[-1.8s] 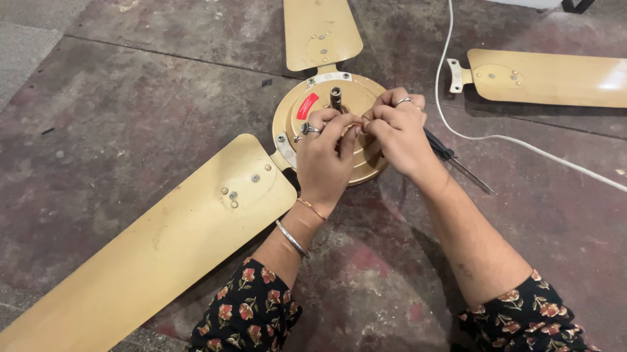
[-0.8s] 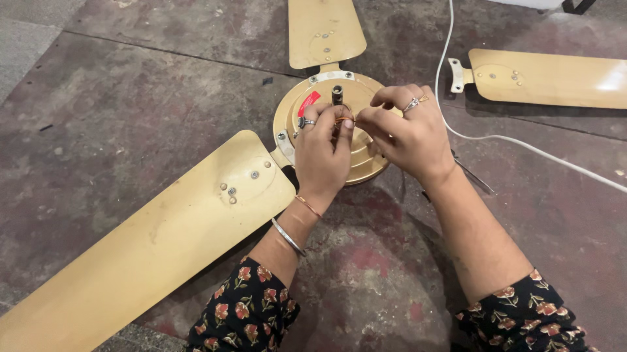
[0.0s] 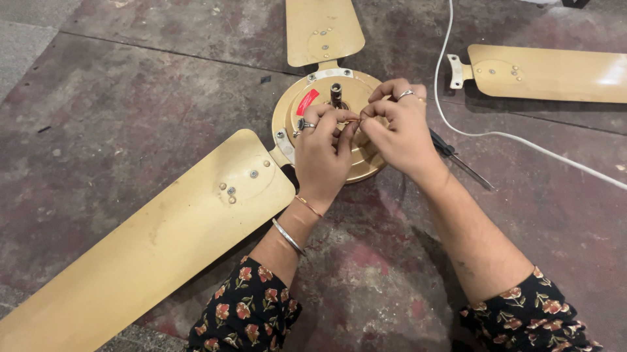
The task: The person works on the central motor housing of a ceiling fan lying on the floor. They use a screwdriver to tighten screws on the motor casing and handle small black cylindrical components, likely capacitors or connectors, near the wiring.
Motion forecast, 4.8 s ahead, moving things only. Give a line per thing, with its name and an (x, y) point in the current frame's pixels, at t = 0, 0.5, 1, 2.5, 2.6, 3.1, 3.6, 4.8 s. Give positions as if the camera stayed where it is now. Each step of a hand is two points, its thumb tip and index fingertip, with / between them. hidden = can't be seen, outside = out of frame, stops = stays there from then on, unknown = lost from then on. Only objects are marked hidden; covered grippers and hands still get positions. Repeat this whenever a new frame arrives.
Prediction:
left hand: (355, 123)/(353, 118) (354, 124)/(350, 117) (352, 120)/(349, 115) (351, 117)/(345, 111) (351, 117)/(346, 111) (338, 132)/(328, 95) (352, 123)/(339, 102) (345, 124)/(348, 118)
right hand: (368, 121)/(368, 118) (368, 122)/(366, 123) (364, 122)/(369, 111) (366, 119)/(365, 113) (369, 120)/(363, 114) (364, 120)/(369, 108) (363, 115)/(366, 107) (378, 134)/(377, 120)

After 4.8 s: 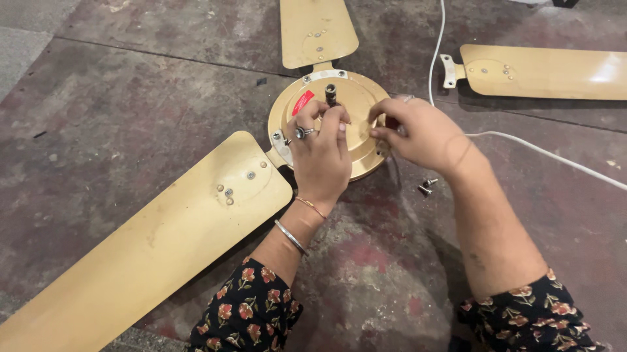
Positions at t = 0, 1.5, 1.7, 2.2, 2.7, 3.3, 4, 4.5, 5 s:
black-handled screwdriver: hidden (418, 152) (423, 106) (369, 27) (320, 62) (317, 67) (323, 72) (326, 59) (362, 27)
bunch of thin coloured wires: (338, 116) (340, 114) (337, 119) (341, 122) (338, 120) (340, 118) (337, 118) (337, 117) (323, 121)
left hand: (342, 124)/(345, 119) (331, 138)/(312, 100) (336, 135)/(340, 125) (339, 135)/(345, 129) (342, 137)/(345, 128) (341, 136)/(346, 127) (343, 136)/(348, 122) (339, 136)/(343, 127) (330, 134)/(325, 109)
right hand: (375, 134)/(373, 121) (418, 163)/(422, 151) (412, 117)/(428, 80) (369, 40)/outside (335, 47)/(326, 17) (324, 59)/(312, 32) (308, 65)/(320, 36) (328, 45)/(324, 7) (388, 4)/outside

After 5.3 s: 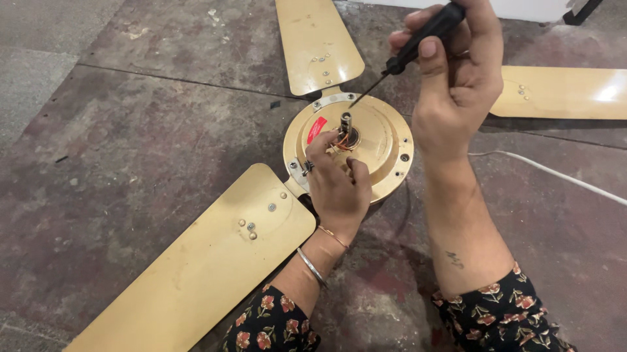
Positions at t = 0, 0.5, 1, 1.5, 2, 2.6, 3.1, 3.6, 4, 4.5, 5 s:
black-handled screwdriver: (402, 60) (356, 87) (351, 94) (415, 48) (405, 147) (398, 215) (393, 214) stops
left hand: (352, 158)/(331, 133) (354, 161)/(334, 133) (354, 159)/(334, 131) (353, 160)/(334, 133) (359, 162)/(326, 131) (355, 150)/(344, 138) (344, 149)/(340, 139) (344, 143)/(328, 131) (336, 147)/(328, 129) (350, 152)/(338, 133) (347, 155)/(346, 144)
right hand: (424, 37)/outside (356, 73)/(358, 32) (352, 79)/(348, 44) (441, 37)/(493, 8) (392, 213)/(376, 204) (387, 212)/(390, 195) (383, 210)/(383, 185) (382, 212)/(382, 187) (385, 213)/(380, 184) stops

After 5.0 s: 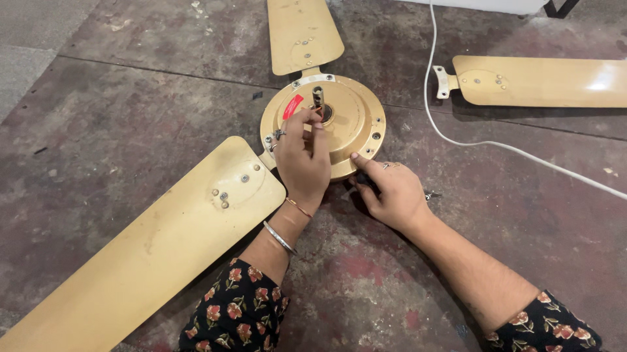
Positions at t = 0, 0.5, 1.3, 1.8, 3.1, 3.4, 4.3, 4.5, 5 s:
black-handled screwdriver: (363, 179) (363, 180) (363, 178) (362, 179) (349, 114) (347, 124) (336, 159) (340, 158) (354, 151)
bunch of thin coloured wires: (316, 112) (321, 120) (316, 120) (310, 120) (320, 126) (321, 117) (321, 119) (322, 120) (324, 122)
left hand: (319, 124)/(317, 114) (326, 138)/(321, 140) (316, 130)/(297, 102) (307, 128)/(287, 103) (328, 138)/(313, 132) (318, 135)/(308, 128) (321, 122)/(328, 122) stops
right hand: (360, 185)/(353, 155) (361, 187)/(352, 155) (361, 186)/(351, 155) (360, 188)/(351, 154) (322, 119)/(331, 129) (323, 126)/(334, 119) (325, 140)/(329, 136) (324, 141)/(332, 138) (338, 139)/(352, 131)

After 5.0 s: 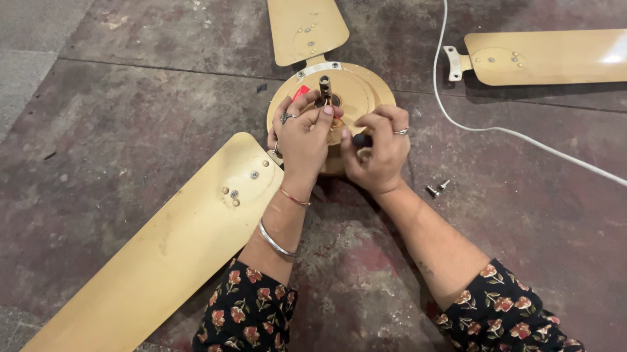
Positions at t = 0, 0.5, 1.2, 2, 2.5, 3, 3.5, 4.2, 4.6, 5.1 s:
black-handled screwdriver: (363, 141) (362, 143) (358, 132) (370, 126) (363, 132) (360, 138) (362, 131) (345, 151) (342, 150) (346, 139)
left hand: (330, 111)/(337, 112) (334, 110)/(339, 118) (323, 114)/(337, 114) (337, 114)/(339, 110) (334, 118)/(341, 121) (330, 113)/(336, 110) (339, 111)/(340, 111) (320, 117)/(313, 106) (321, 115)/(320, 107) (324, 120)/(319, 103)
right hand: (346, 129)/(360, 120) (338, 129)/(344, 115) (351, 131)/(348, 117) (344, 121)/(349, 112) (337, 128)/(355, 111) (344, 121)/(349, 114) (348, 128)/(354, 124) (334, 146)/(342, 130) (333, 141)/(340, 128) (335, 131)/(339, 124)

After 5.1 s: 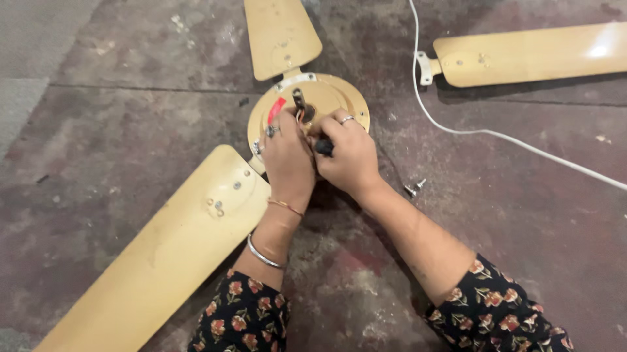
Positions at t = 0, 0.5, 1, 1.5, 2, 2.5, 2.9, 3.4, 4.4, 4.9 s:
black-handled screwdriver: (325, 148) (420, 119) (386, 92) (368, 92) (369, 91) (383, 86) (383, 88) (376, 99) (370, 105) (365, 88)
golden ceiling fan with two blades: (308, 125) (312, 130) (301, 136) (302, 130) stops
left hand: (303, 131)/(298, 115) (302, 125)/(303, 118) (361, 161)/(334, 120) (359, 157)/(337, 118) (358, 157)/(341, 117) (356, 165)/(352, 129) (353, 161)/(342, 122) (353, 156)/(329, 118) (369, 128)/(358, 85) (370, 103)/(358, 84)
right hand: (314, 141)/(318, 134) (404, 97)/(416, 78) (391, 84)/(393, 57) (379, 86)/(371, 43) (373, 85)/(372, 41) (394, 62)/(388, 36) (389, 70)/(395, 38) (398, 68)/(396, 54) (378, 79)/(380, 61) (370, 87)/(386, 73)

